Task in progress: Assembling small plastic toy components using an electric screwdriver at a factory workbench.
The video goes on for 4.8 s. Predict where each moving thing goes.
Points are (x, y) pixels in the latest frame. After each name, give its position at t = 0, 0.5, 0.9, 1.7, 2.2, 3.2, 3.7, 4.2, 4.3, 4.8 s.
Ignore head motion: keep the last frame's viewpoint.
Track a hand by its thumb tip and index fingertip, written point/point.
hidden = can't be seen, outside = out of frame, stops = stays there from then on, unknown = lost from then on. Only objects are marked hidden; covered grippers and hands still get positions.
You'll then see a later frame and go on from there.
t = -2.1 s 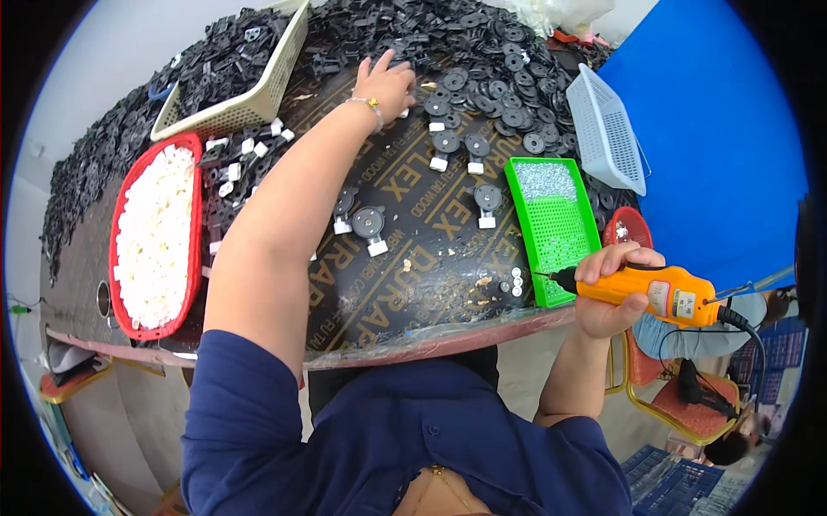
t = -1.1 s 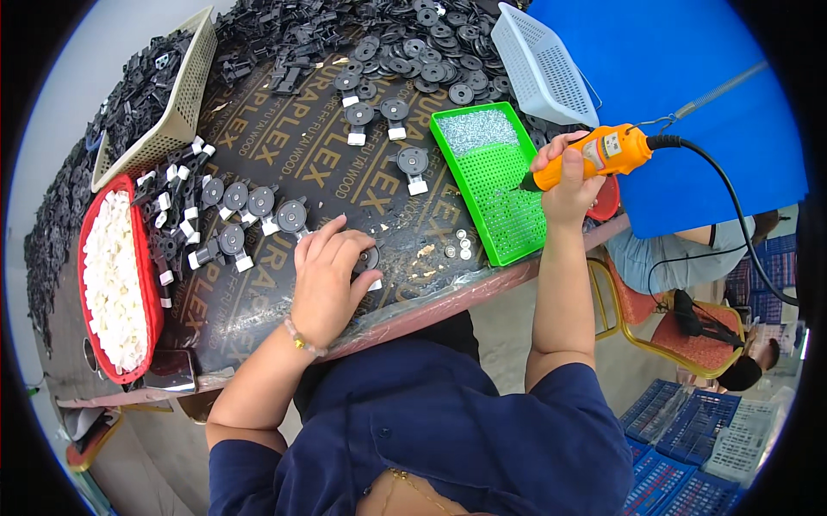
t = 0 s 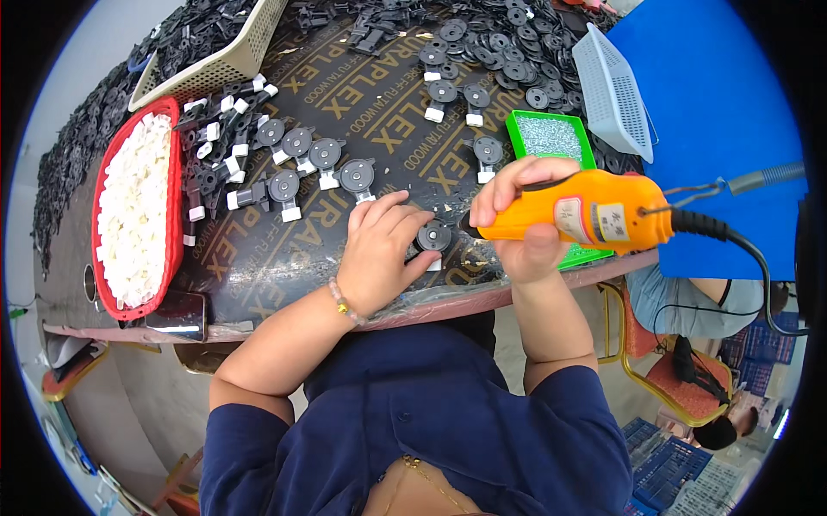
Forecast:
orange electric screwdriver: (575, 213) (550, 205) (661, 196) (660, 229) (557, 211) (651, 190) (672, 220) (573, 246) (569, 245) (566, 229)
right hand: (551, 237)/(531, 169) (497, 225)/(496, 175) (645, 181)/(643, 166) (663, 239)/(650, 185) (522, 239)/(502, 175) (630, 171)/(634, 163) (673, 214)/(660, 181) (531, 276)/(515, 204) (524, 274)/(510, 206) (543, 254)/(516, 193)

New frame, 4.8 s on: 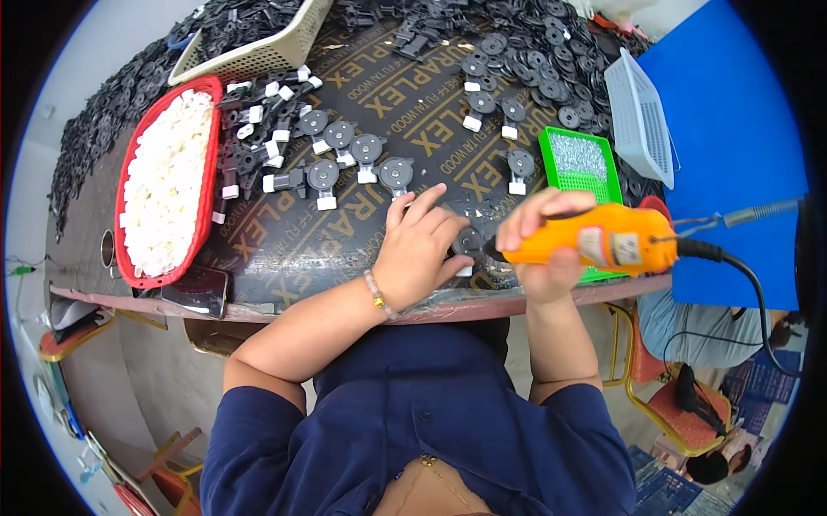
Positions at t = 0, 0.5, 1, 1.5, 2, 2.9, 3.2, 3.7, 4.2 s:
orange electric screwdriver: (592, 239) (670, 269) (685, 275) (671, 209) (671, 217) (697, 258) (696, 255) (701, 261) (657, 279)
black disc assembly with white tip: (467, 241) (423, 211) (376, 180) (330, 151) stops
black disc assembly with white tip: (474, 66) (474, 66) (470, 71) (467, 239) (455, 233) (468, 249) (473, 256) (473, 256) (463, 257)
left hand: (460, 262)/(465, 227) (376, 128)/(356, 81) (470, 78)/(462, 68) (454, 257)/(469, 223) (443, 253)/(457, 215) (557, 235)/(573, 212) (572, 228)/(574, 223) (563, 230)/(567, 220) (472, 260)/(478, 254)
right hand: (570, 258)/(548, 202) (680, 285)/(666, 228) (685, 284)/(678, 237) (651, 193)/(655, 184) (651, 202)/(656, 190) (693, 261)/(684, 218) (688, 256)/(682, 217) (699, 275)/(685, 217) (650, 333)/(621, 236)

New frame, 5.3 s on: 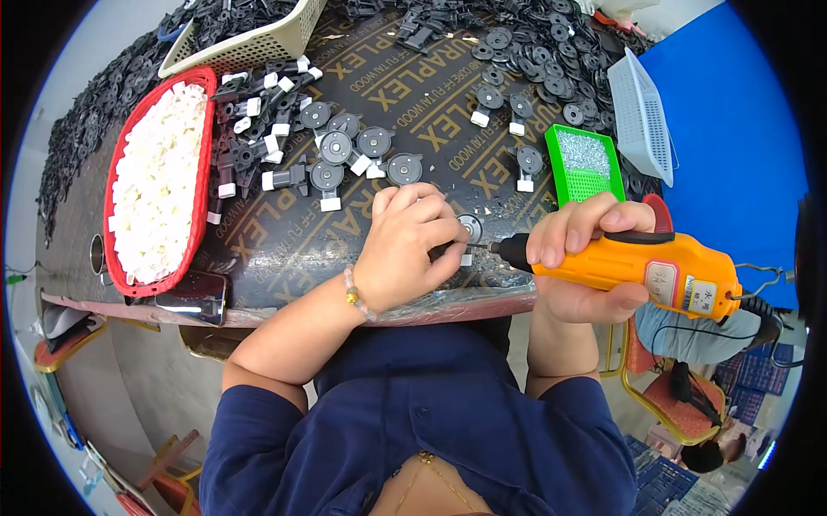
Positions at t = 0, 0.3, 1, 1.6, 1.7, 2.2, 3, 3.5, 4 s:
orange electric screwdriver: (631, 267) (629, 260) (626, 245) (592, 205) (590, 203) (674, 210) (687, 250) (599, 215) (585, 220)
black disc assembly with white tip: (467, 231) (467, 230) (467, 232) (471, 234) (469, 232) (533, 241) (533, 241) (468, 231) (467, 232)
left hand: (455, 248)/(459, 244) (453, 247)/(459, 240) (458, 246)/(468, 220) (460, 253)/(467, 214) (457, 253)/(464, 214) (289, 499)/(513, 501) outside (463, 255)/(463, 201) (466, 253)/(470, 204)

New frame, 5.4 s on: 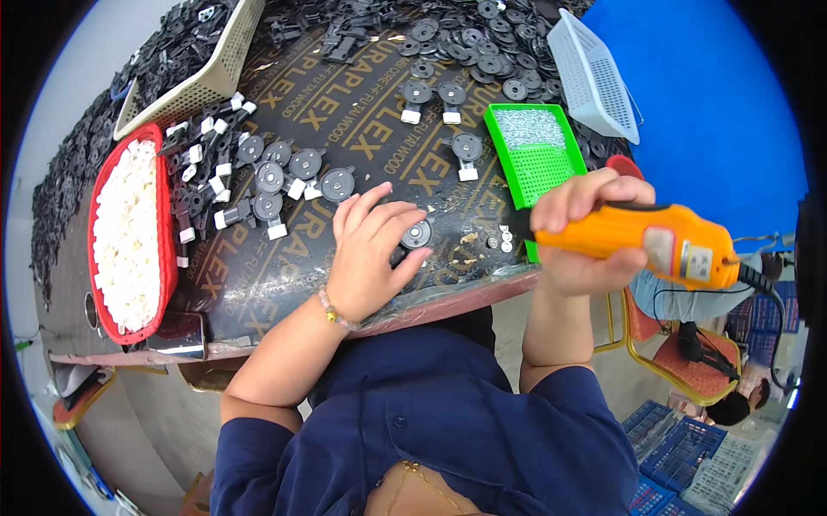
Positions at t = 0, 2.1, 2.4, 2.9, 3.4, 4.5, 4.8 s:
orange electric screwdriver: (633, 237) (647, 224) (644, 188) (630, 176) (620, 220) (610, 189) (631, 174)
black disc assembly with white tip: (415, 233) hidden hidden (307, 185) stops
black disc assembly with white tip: (417, 93) (420, 94) (427, 127) (415, 247) (417, 240) stops
left hand: (420, 252)/(420, 216) (413, 111)/(409, 75) (421, 142)/(427, 120) (409, 271)/(420, 232) (418, 262)/(413, 224) (421, 262)/(413, 226) (425, 264)/(419, 224)
right hand: (650, 274)/(614, 185) (656, 244)/(629, 180) (631, 182)/(623, 161) (607, 165)/(609, 150) (622, 248)/(585, 174) (594, 198)/(566, 152) (605, 159)/(609, 149)

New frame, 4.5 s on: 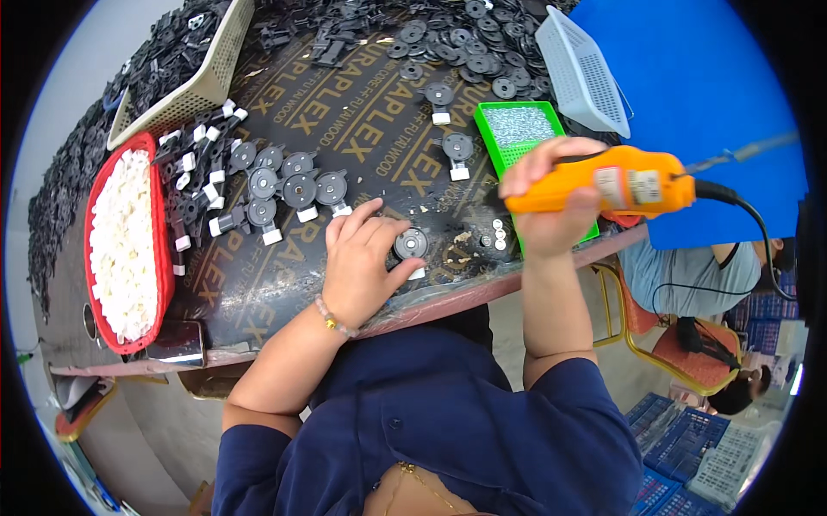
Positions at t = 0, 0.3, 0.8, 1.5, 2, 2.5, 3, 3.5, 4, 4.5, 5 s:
orange electric screwdriver: (600, 183) (621, 168) (643, 190) (518, 206) (546, 228) (525, 200) (516, 199) (625, 180) (623, 184) (588, 234) (539, 228)
right hand: (584, 193)/(555, 148) (595, 154)/(598, 144) (631, 181)/(621, 154) (479, 244)/(460, 174) (547, 288)/(492, 187) (500, 231)/(471, 169) (462, 232)/(457, 179) (598, 168)/(603, 155) (599, 173)/(601, 160) (589, 270)/(549, 191) (501, 265)/(478, 195)

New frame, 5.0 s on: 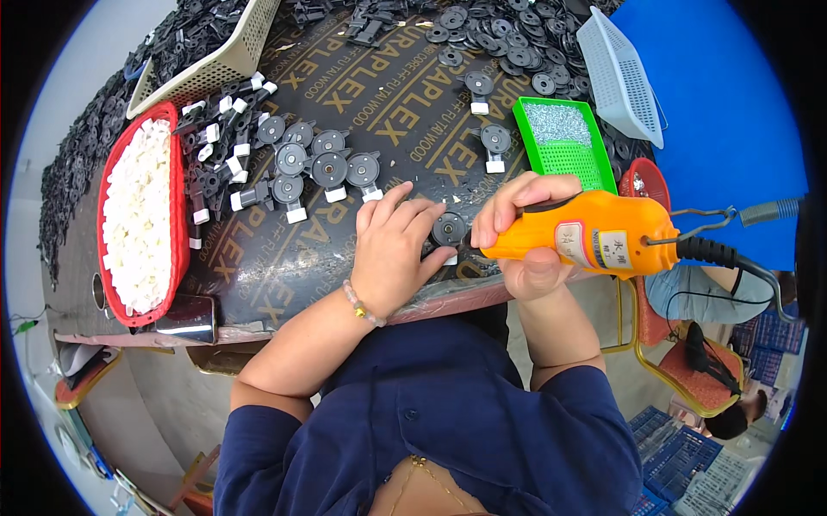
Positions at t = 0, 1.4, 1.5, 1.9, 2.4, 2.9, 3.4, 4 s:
orange electric screwdriver: (581, 233) (592, 239) (588, 237) (558, 239) (650, 245) (637, 220) (678, 198) (661, 183)
black disc assembly with white tip: (448, 230) (450, 229) (450, 228) (451, 228) (357, 199) (258, 172) stops
left hand: (446, 254)/(442, 210) (450, 255)/(451, 205) (448, 256)/(449, 203) (447, 249)/(448, 208) (278, 152)/(254, 119) outside outside outside/(443, 515)
right hand: (543, 268)/(521, 193) (584, 280)/(546, 195) (572, 273)/(538, 191) (504, 272)/(498, 204) (672, 274)/(636, 192) (640, 235)/(617, 176) (668, 184)/(663, 164) (643, 167)/(643, 156)

